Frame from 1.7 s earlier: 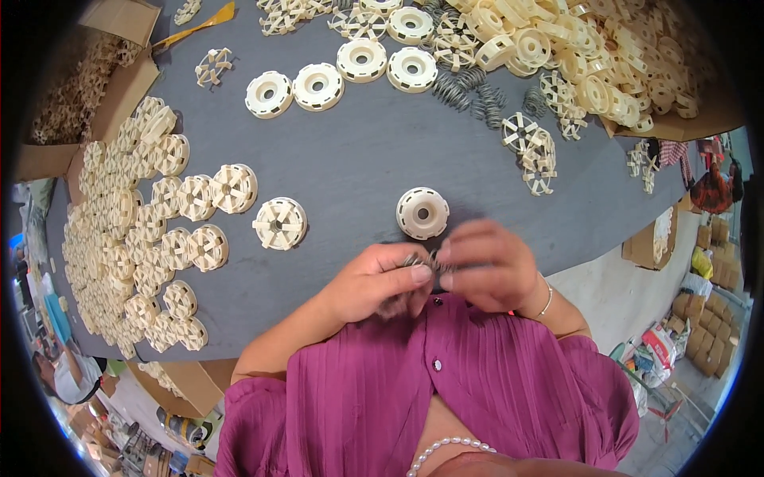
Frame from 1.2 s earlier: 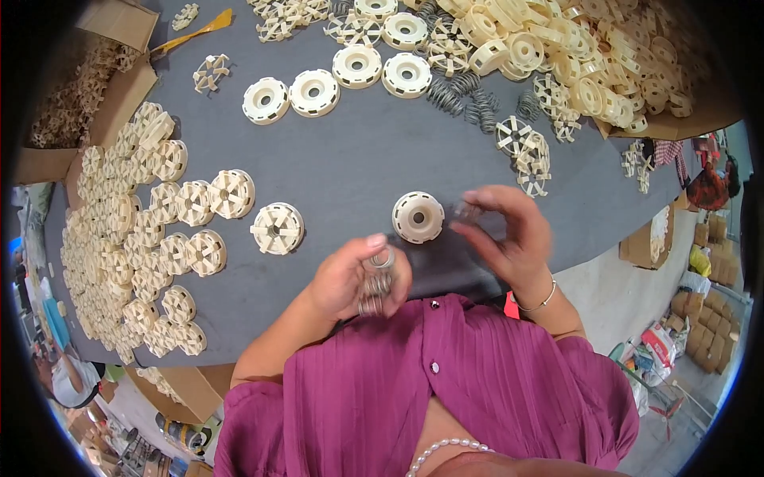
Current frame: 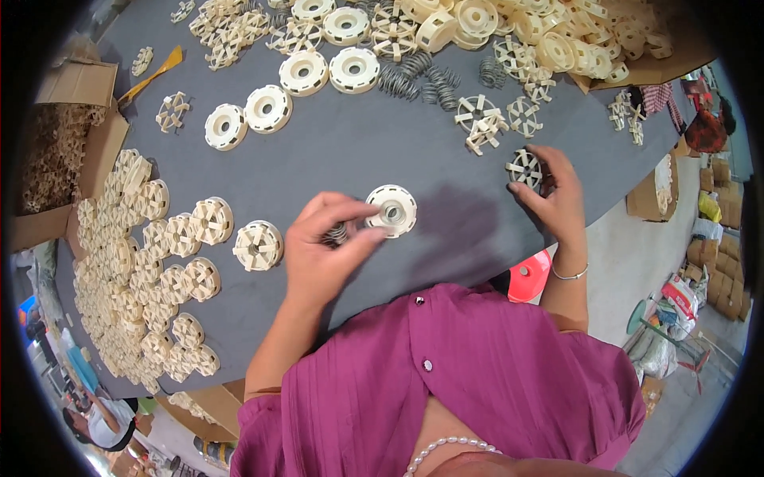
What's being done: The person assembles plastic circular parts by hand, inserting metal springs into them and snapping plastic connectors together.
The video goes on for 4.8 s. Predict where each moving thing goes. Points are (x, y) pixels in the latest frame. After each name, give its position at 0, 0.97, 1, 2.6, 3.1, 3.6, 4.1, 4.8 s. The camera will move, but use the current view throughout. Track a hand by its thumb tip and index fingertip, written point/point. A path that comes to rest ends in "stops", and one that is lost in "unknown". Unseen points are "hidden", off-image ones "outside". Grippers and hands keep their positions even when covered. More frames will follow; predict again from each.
cream slotted plastic disc: (390, 211) (392, 211) (391, 212) (264, 276) (226, 270) stops
cream slotted plastic disc: (353, 69) (353, 69) (353, 69) (356, 86) (363, 183) (363, 183) (367, 191) (364, 199)
spoked plastic connector: (525, 171) (447, 205) (439, 207) (262, 276) (224, 270) stops
bunch of metal springs: (337, 234) hidden hidden hidden (358, 230) (330, 227) (326, 216) (320, 199)
metal coil spring: hidden hidden hidden hidden hidden (405, 192) (370, 189) hidden
assembled spoked plastic wheel: (258, 246) (258, 246) (258, 246) (247, 230) (234, 224) stops
left hand: (372, 237)/(371, 205) (404, 240)/(384, 190) (403, 239)/(384, 189) (352, 234)/(351, 226) (308, 200)/(362, 183) (360, 213)/(359, 202) (388, 216)/(353, 166) (286, 198)/(326, 150)
right hand: (514, 184)/(531, 147) (458, 232)/(458, 176) (453, 233)/(452, 177) (378, 133)/(358, 104) (378, 251)/(362, 222) (411, 199)/(395, 166) (369, 185)/(356, 158) (355, 220)/(333, 191)

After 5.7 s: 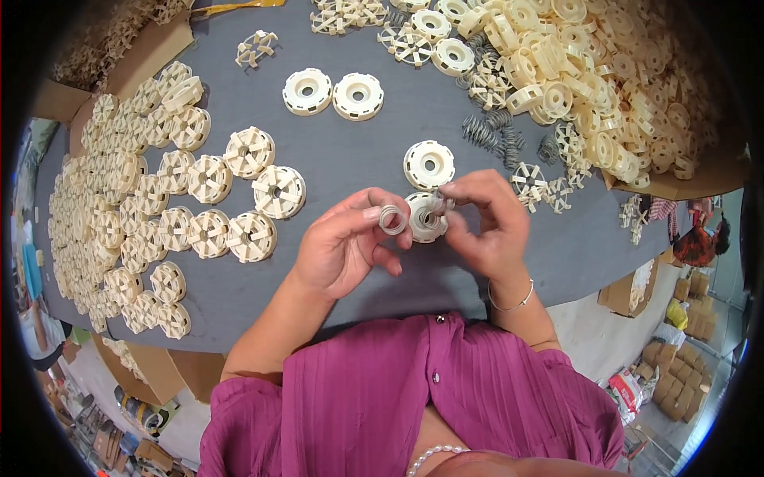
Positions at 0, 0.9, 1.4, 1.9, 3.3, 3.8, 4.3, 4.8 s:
cream slotted plastic disc: (424, 217) (424, 217) (426, 217) (430, 240) (433, 242) stops
spoked plastic connector: hidden hidden (510, 188) (484, 226) (482, 226) (486, 223) (483, 232) (486, 234)
spoked plastic connector: hidden hidden (508, 193) (484, 223) (461, 209) (361, 171) stops
bunch of metal springs: (392, 218) (343, 97) (356, 94) stops
metal coil spring: (426, 218) (426, 218) (430, 218) (432, 241) hidden (434, 243) (428, 248) (429, 247)
metal coil spring: (443, 204) (429, 164) stops
left hand: (377, 206)/(392, 207) (350, 101)/(349, 83) (434, 253)/(410, 203) (424, 265)/(426, 212) (456, 218)/(464, 188) (373, 207)/(359, 157) (427, 269)/(433, 233) (426, 260)/(426, 221)
right hand: (447, 215)/(442, 189) (498, 181)/(504, 169) (515, 226)/(528, 212) (489, 251)/(494, 239) (509, 224)/(502, 219) (491, 242)/(508, 203) (486, 261)/(494, 211) (487, 262)/(495, 211)

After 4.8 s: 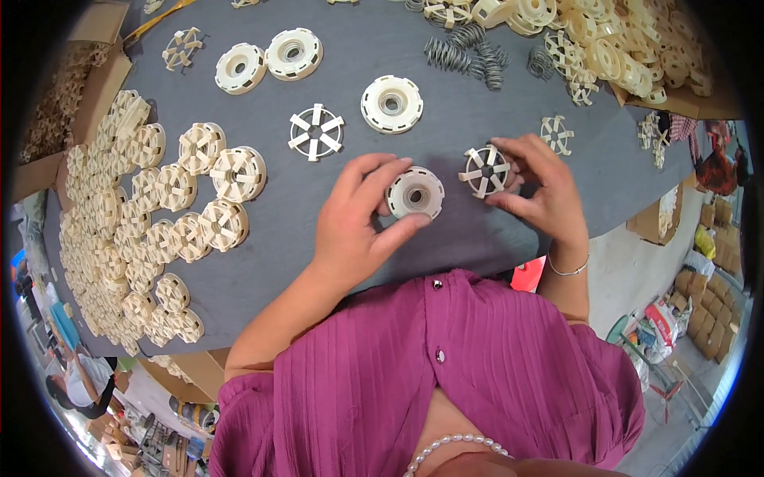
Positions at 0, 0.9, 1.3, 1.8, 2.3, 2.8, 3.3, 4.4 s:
cream slotted plastic disc: (414, 196) (415, 197) (412, 197) (402, 197) (410, 199) (415, 198) (417, 199) (269, 222)
spoked plastic connector: (486, 171) (417, 198) (474, 180) hidden hidden hidden hidden hidden
spoked plastic connector: (315, 131) (315, 131) (315, 131) (315, 131) (315, 131) (315, 131) (315, 131) (373, 184)
spoked plastic connector: (555, 135) (555, 135) (555, 135) (555, 135) (547, 154) (527, 162) (418, 198) (268, 222)
left hand: (416, 211)/(407, 168) (402, 212)/(400, 167) (406, 219)/(404, 169) (408, 216)/(412, 178) (410, 214)/(408, 174) (408, 215)/(407, 171) (406, 215)/(404, 166) (333, 151)/(316, 92)
right hand: (492, 202)/(489, 142) (416, 232)/(436, 171) (471, 201)/(514, 153) (563, 145)/(585, 126) (551, 152)/(564, 136) (515, 194)/(531, 144) (428, 229)/(425, 176) (384, 198)/(371, 145)

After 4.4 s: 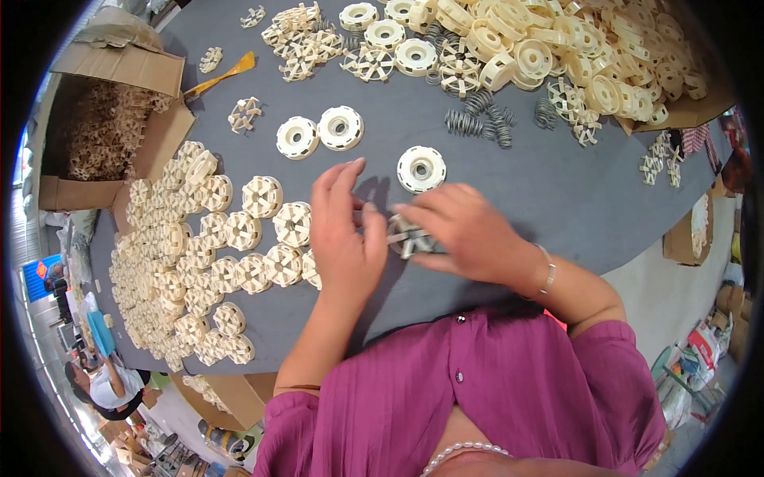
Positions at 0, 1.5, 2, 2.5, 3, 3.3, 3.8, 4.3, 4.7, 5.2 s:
cream slotted plastic disc: (315, 268) (315, 268) (315, 268) (315, 268) (315, 268) (315, 268) (315, 268) (320, 230) (246, 219) (252, 217)
cream slotted plastic disc: (421, 169) (441, 232) (440, 240) (425, 245) (427, 251) (428, 249) (436, 219) (317, 275) (253, 269) (260, 268)
cream slotted plastic disc: (340, 128) (340, 128) (340, 128) (340, 128) (340, 128) (340, 128) (340, 128) (340, 128) (429, 116) (437, 135)
spoked plastic connector: (409, 235) (439, 234) (444, 242) (425, 249) (426, 255) (428, 251) (436, 219) (317, 275) (251, 269) (259, 268)
spoked plastic connector: (314, 268) (314, 268) (314, 268) (314, 268) (314, 268) (314, 268) (314, 268) (320, 230) (245, 219) (250, 217)
spoked plastic connector: (245, 114) (245, 114) (245, 114) (245, 114) (245, 114) (245, 114) (245, 114) (311, 132) (372, 153) (438, 201)
assembled spoked plastic wheel: (294, 223) (294, 223) (294, 223) (294, 223) (294, 223) (294, 223) (294, 223) (294, 223) (253, 177) (260, 174)
left hand: (377, 209)/(362, 161) (434, 249)/(424, 208) (434, 252)/(428, 211) (421, 257)/(425, 229) (420, 259)/(427, 235) (415, 247)/(430, 225) (430, 273)/(408, 243) (406, 241)/(399, 208) (320, 212)/(303, 188) (426, 230)/(418, 194)
right hand: (420, 247)/(407, 203) (456, 259)/(446, 216) (456, 262)/(446, 220) (438, 279)/(422, 230) (437, 286)/(423, 231) (441, 284)/(429, 223) (436, 251)/(430, 194) (248, 143)/(233, 125) (391, 184)/(377, 174) (528, 179)/(529, 153)

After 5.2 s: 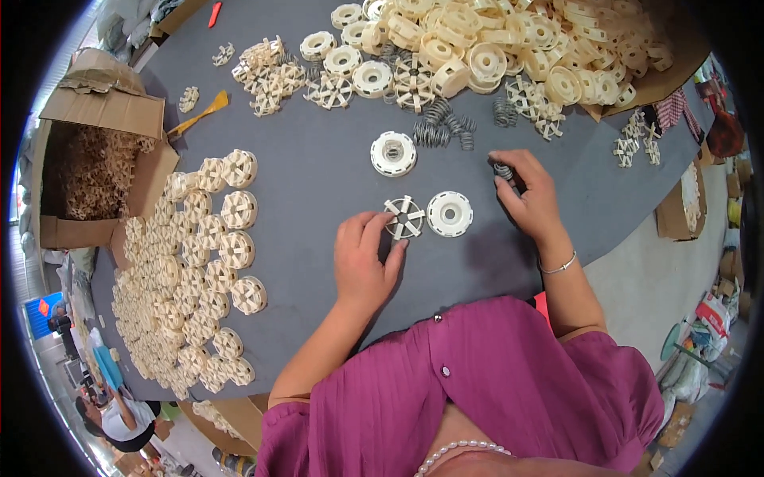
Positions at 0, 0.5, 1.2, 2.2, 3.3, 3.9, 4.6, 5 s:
cream slotted plastic disc: (449, 213) (449, 213) (449, 213) (449, 213) (449, 213) (377, 202) stops
cream slotted plastic disc: hidden hidden hidden hidden hidden hidden (448, 101) (470, 209)
spoked plastic connector: (403, 217) (327, 208) stops
bunch of metal springs: (504, 173) (422, 245) (424, 253) (397, 269) hidden hidden hidden hidden
metal coil spring: hidden hidden hidden (427, 263) (442, 220) (374, 205) stops
left hand: (401, 246)/(387, 213) (424, 262)/(417, 227) (419, 257)/(419, 241) (436, 276)/(425, 249) (442, 256)/(415, 220) (393, 222)/(357, 184) (413, 252)/(394, 213) (435, 283)/(427, 238)
right hand: (495, 182)/(493, 157) (435, 258)/(428, 237) (436, 263)/(433, 231) (444, 271)/(434, 258) (454, 222)/(451, 195) (452, 128)/(451, 87) (494, 136)/(497, 119) (494, 196)/(487, 188)

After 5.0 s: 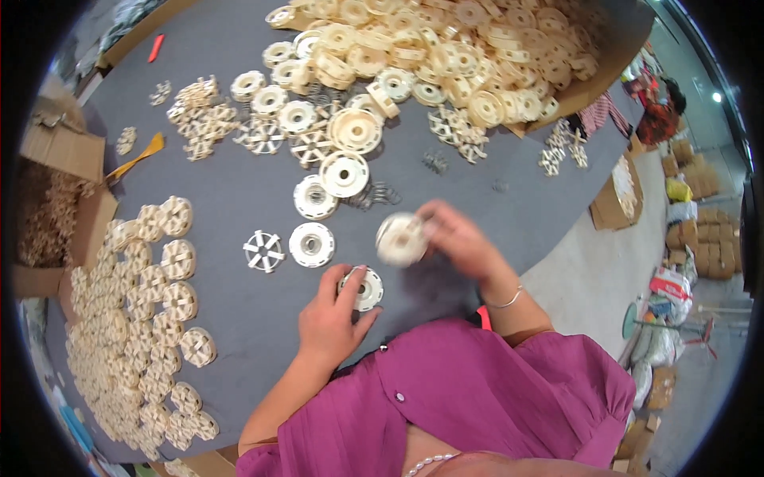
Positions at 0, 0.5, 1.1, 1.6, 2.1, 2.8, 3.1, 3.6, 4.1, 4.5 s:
cream slotted plastic disc: (402, 238) (400, 266) stops
cream slotted plastic disc: hidden (421, 129) (421, 129) (439, 217) (455, 251) stops
cream slotted plastic disc: (344, 173) (344, 173) (344, 173) (344, 173) (366, 158) (420, 226) stops
bunch of metal springs: hidden hidden hidden hidden (324, 300) (373, 305) (372, 307) (359, 297) (409, 301) (462, 250)
metal coil spring: (500, 185) (498, 167) (400, 269) stops
left hand: (378, 314)/(364, 272) (377, 311)/(366, 269) (380, 315)/(368, 269) (385, 312)/(359, 260) (351, 283)/(341, 263) (366, 318)/(368, 277) (365, 307)/(373, 282) (353, 298)/(365, 275) (387, 328)/(385, 305) (355, 297)/(351, 285)
right hand: (424, 223)/(418, 216) (495, 180)/(497, 161) (420, 219)/(420, 199) (452, 187)/(446, 188) (388, 173)/(387, 160) (407, 310)/(401, 286) (409, 313)/(399, 298) (432, 234)/(432, 214) (419, 317)/(419, 293) (467, 256)/(472, 235)

